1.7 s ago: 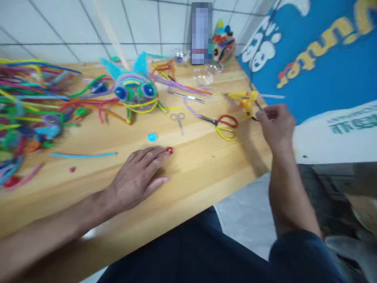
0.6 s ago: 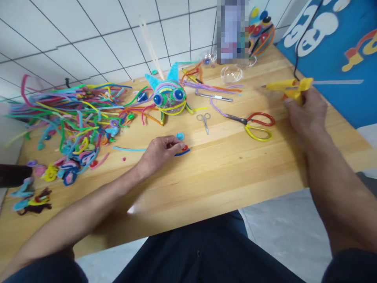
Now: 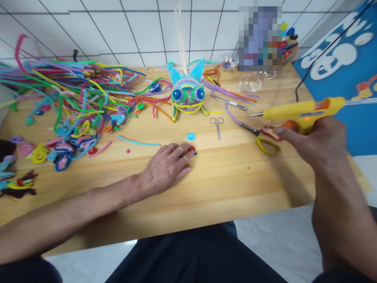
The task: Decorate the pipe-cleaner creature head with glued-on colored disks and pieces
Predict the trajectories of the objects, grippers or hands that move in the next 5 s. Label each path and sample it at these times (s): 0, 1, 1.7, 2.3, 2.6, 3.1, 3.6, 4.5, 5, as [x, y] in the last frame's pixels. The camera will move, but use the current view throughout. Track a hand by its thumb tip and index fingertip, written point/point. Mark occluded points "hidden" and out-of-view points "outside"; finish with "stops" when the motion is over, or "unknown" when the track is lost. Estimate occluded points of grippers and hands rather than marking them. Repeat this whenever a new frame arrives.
yellow hot glue gun: [303, 114] [228, 131] [227, 132] [227, 133] [227, 132] [227, 133] [227, 133] [227, 133] [270, 119]
right hand: [271, 129]/[285, 130] [226, 135]/[225, 129] [226, 136]/[226, 133] stops

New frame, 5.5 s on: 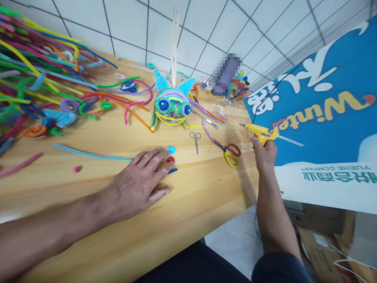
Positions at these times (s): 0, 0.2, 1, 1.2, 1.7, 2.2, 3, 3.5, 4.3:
yellow hot glue gun: [262, 133] [253, 137] [251, 140] stops
small red disk: [170, 160] [170, 160] [170, 160] [171, 161] [175, 151] [176, 149] stops
left hand: [168, 184]/[176, 164] [168, 182]/[174, 164] [168, 165]/[167, 158] [168, 165]/[168, 160] [171, 156]/[171, 157] [172, 152]/[171, 152] [173, 152]/[174, 148] stops
right hand: [252, 136]/[256, 143] [246, 140]/[250, 144] [198, 164]/[198, 159] [194, 164]/[193, 161] [195, 164]/[193, 163] [195, 164]/[192, 164] [184, 166]/[179, 154] [179, 167]/[174, 154] [177, 166]/[174, 154]

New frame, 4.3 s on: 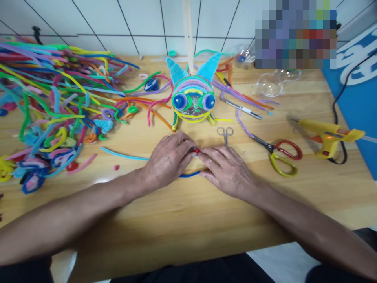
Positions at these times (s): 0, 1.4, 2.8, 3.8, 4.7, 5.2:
small red disk: [197, 150] [203, 165] [203, 170] [204, 170] [205, 171] [205, 167]
light blue disk: [196, 153] [203, 160] [204, 166] [204, 166] [205, 166] [204, 163]
left hand: [195, 153]/[196, 148] [207, 180]/[201, 165] [206, 178]/[201, 169] [206, 178]/[201, 168] [207, 178]/[202, 168] [206, 173]/[200, 166]
right hand: [201, 170]/[198, 156] [210, 163]/[210, 167] [208, 170]/[210, 173] [211, 170]/[209, 174] [210, 170]/[210, 174] [212, 170]/[211, 170]

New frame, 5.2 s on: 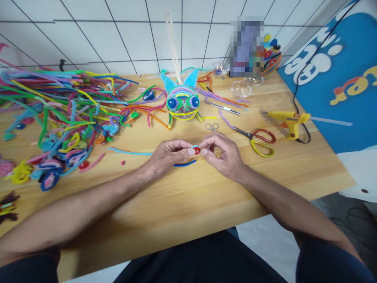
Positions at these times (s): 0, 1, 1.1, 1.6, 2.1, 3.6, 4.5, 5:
yellow hot glue gun: [290, 119] [294, 112] [295, 112] [232, 131] [226, 137] stops
small red disk: [197, 150] [191, 141] [189, 139] [185, 134] [188, 136] [189, 137] stops
light blue disk: [196, 148] [190, 140] [189, 137] [185, 132] [187, 134] [189, 136] stops
left hand: [198, 152]/[194, 152] [192, 142]/[190, 143] [190, 140]/[189, 141] [186, 135]/[187, 136] [188, 136]/[188, 138] [189, 138]/[189, 139] stops

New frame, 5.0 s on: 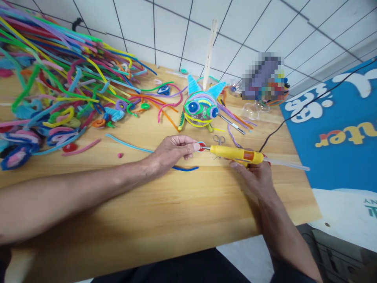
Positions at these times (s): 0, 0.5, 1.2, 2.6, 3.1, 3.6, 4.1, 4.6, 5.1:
yellow hot glue gun: [238, 155] [238, 155] [239, 158] [301, 150] [289, 153] [293, 145] [280, 139] [251, 146] [251, 151]
small red disk: [202, 146] [202, 146] [202, 147] [201, 147] [201, 147] [191, 150] stops
light blue disk: [202, 145] [202, 145] [202, 145] [202, 146] [201, 146] hidden hidden hidden [189, 150]
left hand: [202, 147]/[200, 148] [202, 147]/[199, 148] [202, 147]/[199, 148] [202, 147]/[198, 143] [203, 148]/[198, 143] [189, 156]/[196, 142] [195, 153]/[195, 150] [192, 153]/[191, 151] [193, 156]/[191, 149]
right hand: [228, 162]/[230, 158] [228, 163]/[229, 159] [228, 164]/[230, 160] [293, 152]/[289, 156] [282, 159]/[283, 159] [286, 149]/[282, 148] [266, 145]/[261, 142] [245, 151]/[243, 146] [244, 156]/[242, 146]

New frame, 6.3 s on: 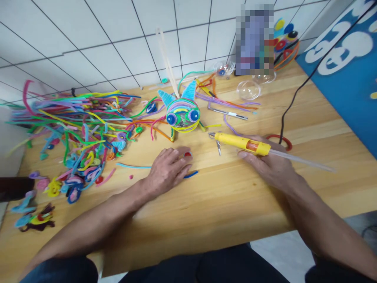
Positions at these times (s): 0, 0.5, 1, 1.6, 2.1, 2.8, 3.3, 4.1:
yellow hot glue gun: [244, 145] [248, 141] outside [211, 136] stops
left hand: [189, 165]/[192, 159] [189, 161]/[190, 155] [186, 157]/[189, 157] [183, 130]/[157, 103] [186, 127]/[170, 103] [186, 128]/[173, 106] stops
right hand: [239, 152]/[235, 143] [239, 149]/[235, 145] [326, 132]/[314, 121] [215, 143]/[204, 127] stops

